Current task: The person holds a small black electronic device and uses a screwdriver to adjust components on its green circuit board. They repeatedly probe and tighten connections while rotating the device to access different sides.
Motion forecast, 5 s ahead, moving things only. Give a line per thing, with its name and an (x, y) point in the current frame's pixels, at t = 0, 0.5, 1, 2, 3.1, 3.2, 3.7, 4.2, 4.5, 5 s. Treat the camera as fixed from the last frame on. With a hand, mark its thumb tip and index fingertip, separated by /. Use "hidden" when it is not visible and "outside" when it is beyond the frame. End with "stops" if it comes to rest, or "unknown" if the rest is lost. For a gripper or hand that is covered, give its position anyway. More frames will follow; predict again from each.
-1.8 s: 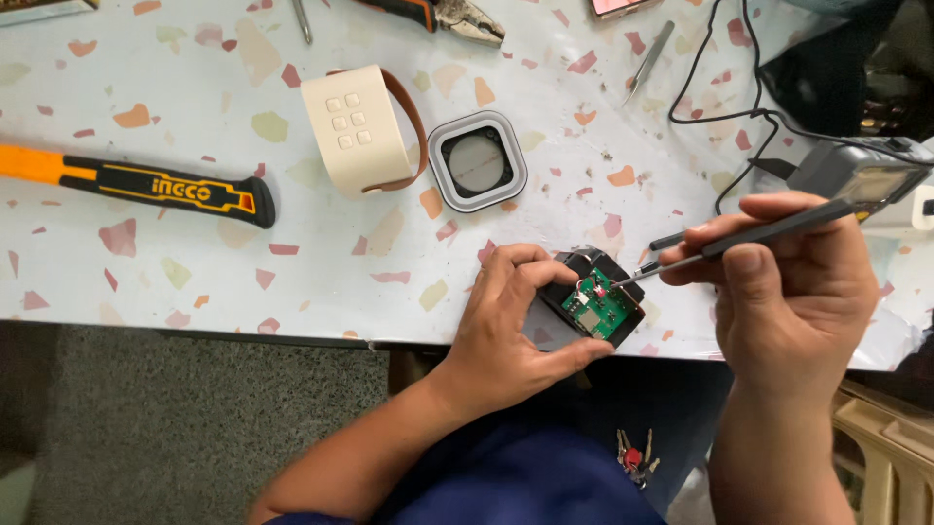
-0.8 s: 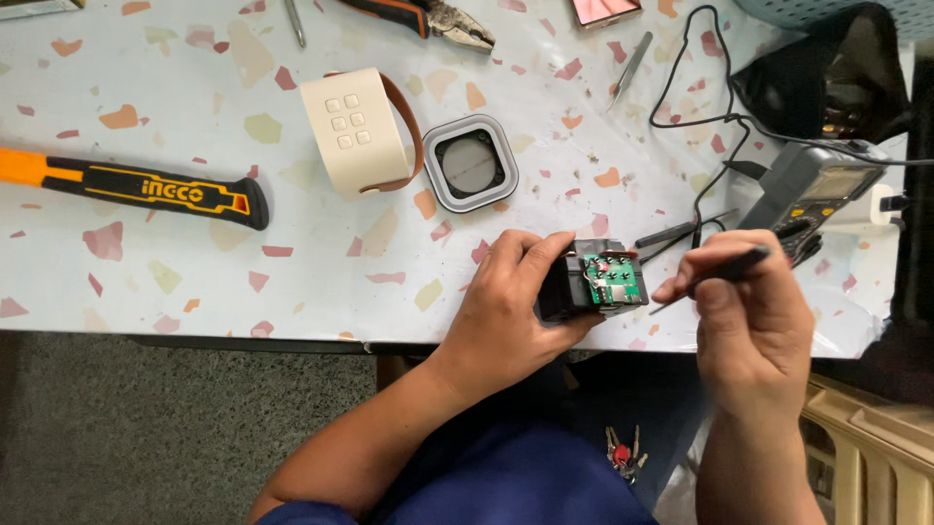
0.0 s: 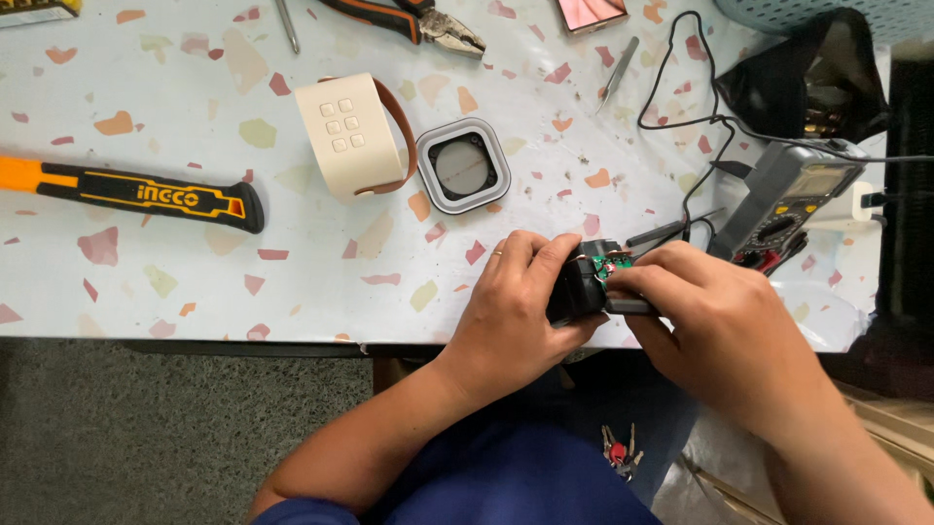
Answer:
small black device with green circuit board: (587, 280) (595, 287) (586, 284) (574, 300) (578, 299) (577, 300) (576, 301) (576, 301) (574, 298) (570, 268)
dark-handled precision screwdriver: (633, 305) (600, 327) (693, 297) (641, 344) (633, 352) (633, 353) (632, 357) (627, 355) (624, 359) (629, 290)
left hand: (595, 319)/(577, 237) (589, 325)/(585, 244) (591, 320)/(564, 244) (566, 341)/(557, 285) (570, 337)/(565, 283) (568, 337)/(564, 282) (564, 339)/(551, 274) (563, 344)/(550, 281) (563, 335)/(553, 274) (596, 291)/(569, 239)
right hand: (638, 301)/(617, 277) (648, 299)/(644, 323) (670, 305)/(660, 282) (612, 338)/(613, 327) (609, 340)/(609, 326) (607, 341)/(610, 326) (604, 347)/(609, 328) (608, 347)/(612, 328) (606, 346)/(613, 322) (605, 311)/(613, 262)

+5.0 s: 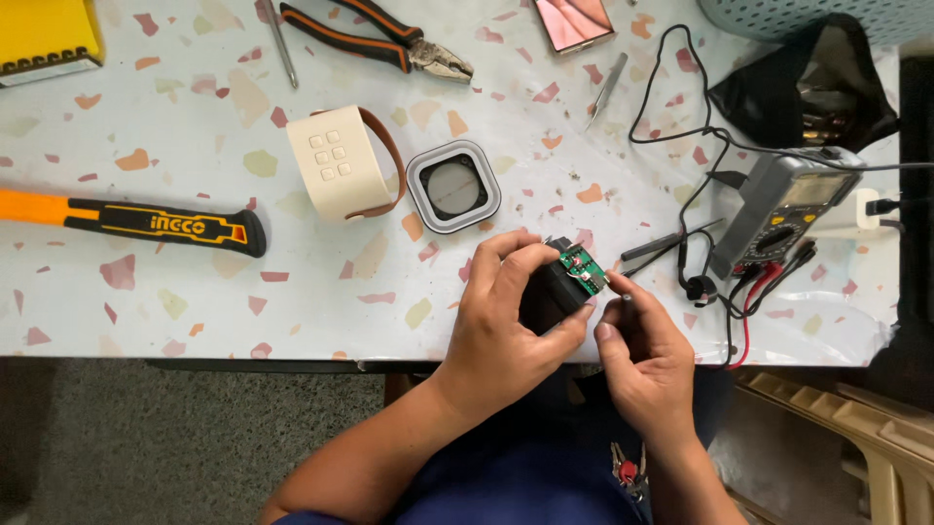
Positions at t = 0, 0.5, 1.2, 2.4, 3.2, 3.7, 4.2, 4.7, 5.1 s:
small black device with green circuit board: (562, 283) (567, 280) (557, 286) (555, 309) stops
dark-handled precision screwdriver: (626, 303) (625, 299) (607, 314) (664, 284) (677, 236) (631, 262) (636, 283) (631, 301) (625, 305)
left hand: (584, 306)/(554, 256) (589, 299)/(558, 246) (571, 314)/(548, 254) (566, 350)/(549, 285) (566, 357)/(545, 291) (560, 356)/(541, 301) (559, 354)/(541, 300) (559, 365)/(538, 313) (559, 365)/(538, 312)
right hand: (602, 325)/(609, 276) (599, 320)/(606, 271) (582, 337)/(596, 292) (641, 271)/(639, 266) (690, 234)/(777, 156) (645, 262)/(694, 207) (636, 287)/(699, 239) (640, 309)/(676, 277) (646, 315)/(680, 279)

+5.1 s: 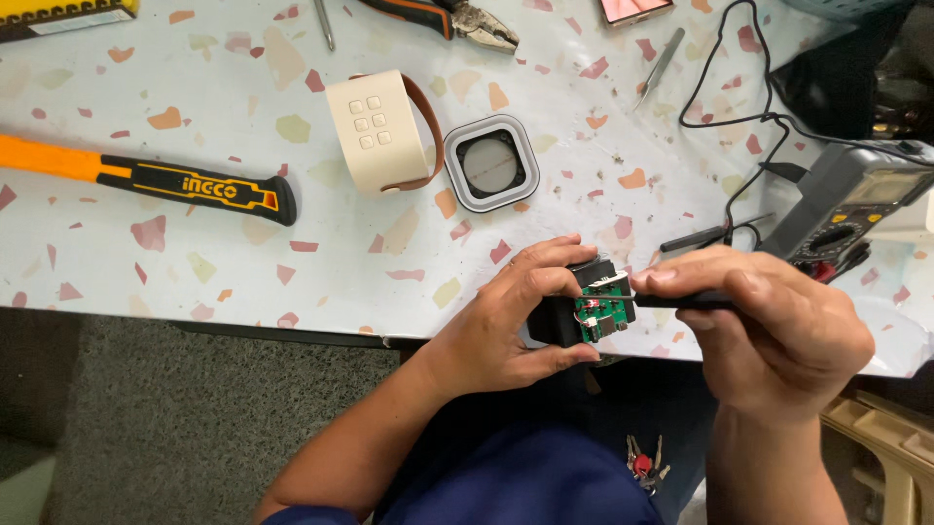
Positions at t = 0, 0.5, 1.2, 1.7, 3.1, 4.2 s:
dark-handled precision screwdriver: (676, 299) (672, 296) (826, 213) (756, 205) (774, 222) (685, 253)
right hand: (695, 311)/(747, 275) (690, 300)/(754, 259) (864, 198)/(897, 167) (745, 203)/(793, 192) (710, 217)/(760, 212) (664, 253)/(654, 242)

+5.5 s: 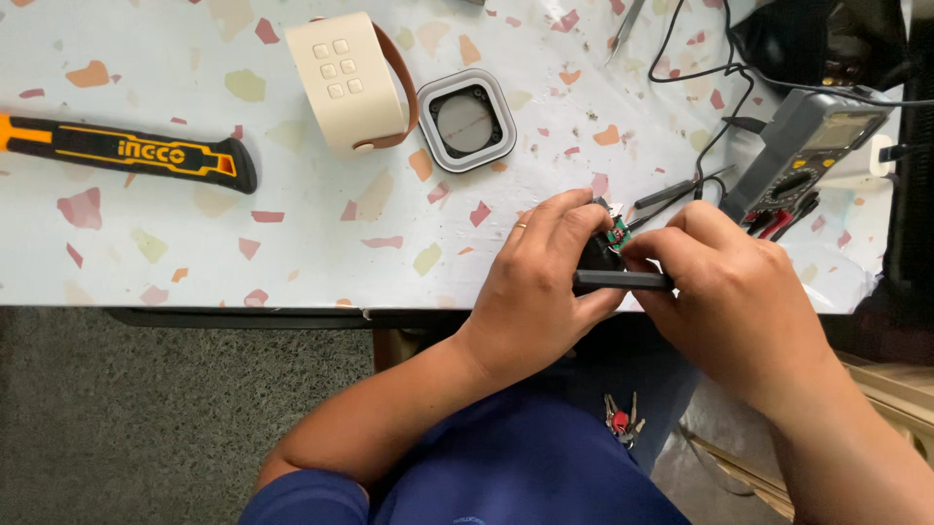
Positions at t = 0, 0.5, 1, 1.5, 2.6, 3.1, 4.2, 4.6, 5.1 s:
small black device with green circuit board: (603, 245) (601, 248) (605, 246) (606, 247) (606, 237) (617, 237) stops
dark-handled precision screwdriver: (642, 280) (661, 261) (659, 262) (675, 257) (763, 223) (657, 257) (653, 251) (642, 253) (652, 245)
left hand: (614, 285)/(604, 222) (624, 278)/(609, 215) (630, 271)/(615, 215) (623, 268)/(612, 212) (633, 272)/(598, 215) (631, 263)/(615, 215) (637, 266)/(615, 222) (642, 266)/(619, 215) (639, 263)/(622, 214)
right hand: (650, 276)/(639, 256) (650, 264)/(637, 246) (657, 267)/(640, 248) (649, 254)/(631, 239) (705, 240)/(720, 218) (649, 247)/(645, 237) (650, 258)/(646, 239) (648, 263)/(653, 243) (659, 253)/(658, 233)

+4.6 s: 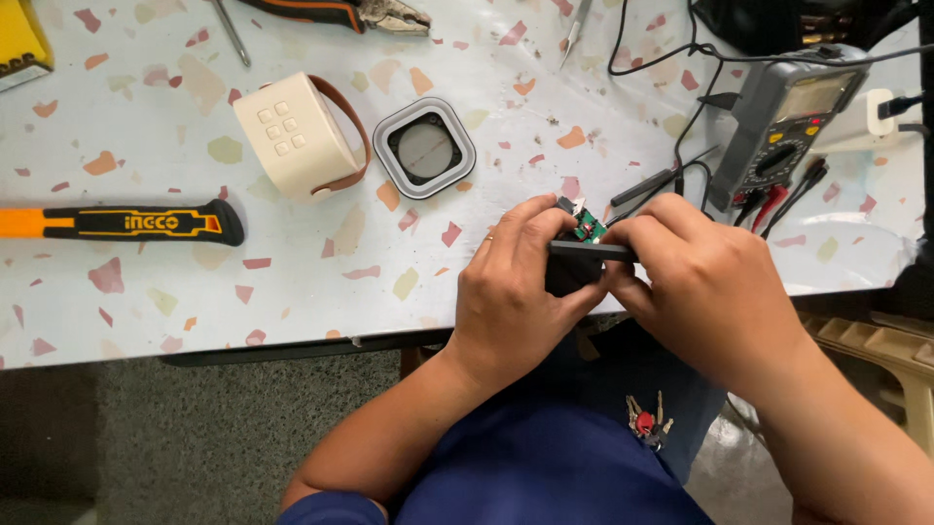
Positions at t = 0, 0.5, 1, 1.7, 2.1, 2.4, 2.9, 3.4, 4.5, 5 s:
small black device with green circuit board: (575, 244) (577, 245) (563, 248) (518, 256) (514, 259) (516, 261) (516, 265) (507, 251) (562, 231) (567, 232)
dark-handled precision screwdriver: (610, 252) (613, 244) (644, 233) (618, 220) (609, 249) (601, 256) (601, 259) (620, 250) (623, 264) (623, 260)
left hand: (605, 267)/(568, 220) (602, 264)/(570, 219) (584, 287)/(564, 222) (501, 302)/(494, 246) (493, 303)/(487, 251) (494, 307)/(486, 255) (494, 312)/(483, 262) (519, 295)/(483, 259) (571, 272)/(565, 259) (561, 261)/(572, 254)
right hand: (619, 261)/(619, 241) (622, 251)/(616, 232) (632, 245)/(637, 247) (607, 242)/(602, 233) (590, 258)/(583, 257) (584, 266)/(575, 260) (587, 264)/(584, 251) (595, 259)/(596, 255) (599, 266)/(596, 262) (604, 262)/(598, 256)

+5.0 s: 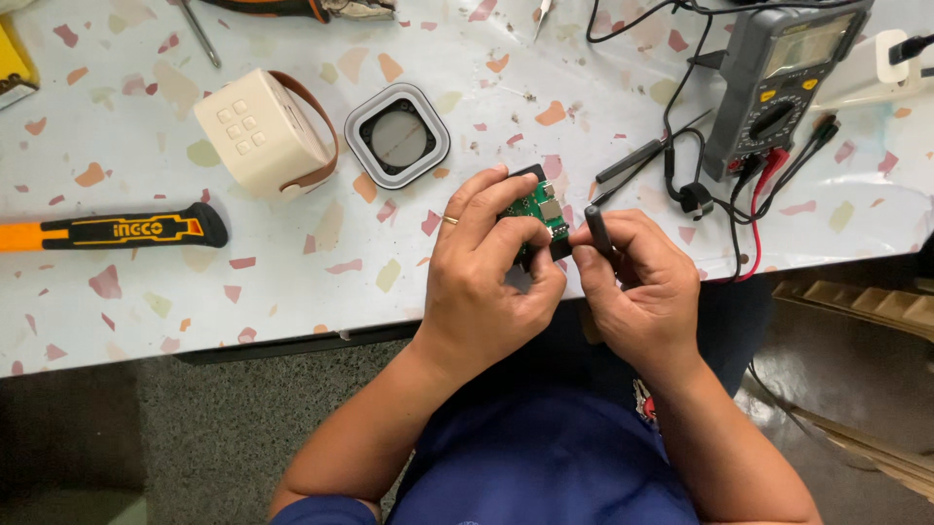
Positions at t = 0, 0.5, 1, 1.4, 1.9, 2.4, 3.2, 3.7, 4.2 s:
small black device with green circuit board: (537, 214) (526, 219) (531, 213) (529, 216) (530, 215) (532, 216) (533, 216) (519, 181) (518, 184)
dark-handled precision screwdriver: (603, 241) (599, 235) (610, 232) (606, 236) (610, 234) (605, 236) (648, 199) (573, 266) (565, 247)
left hand: (533, 245)/(543, 238) (531, 247)/(506, 213) (532, 246)/(505, 214) (529, 247)/(507, 215) (527, 246)/(508, 217) (529, 242)/(507, 217) (545, 239)/(522, 220) (525, 204)/(507, 180) (525, 202)/(535, 173)
right hand: (583, 244)/(577, 237) (570, 236)/(567, 234) (576, 230)/(573, 231) (575, 230)/(571, 233) (578, 230)/(575, 235) (580, 231)/(576, 229) (619, 209)/(615, 194) (570, 269)/(566, 256) (563, 252)/(573, 239)

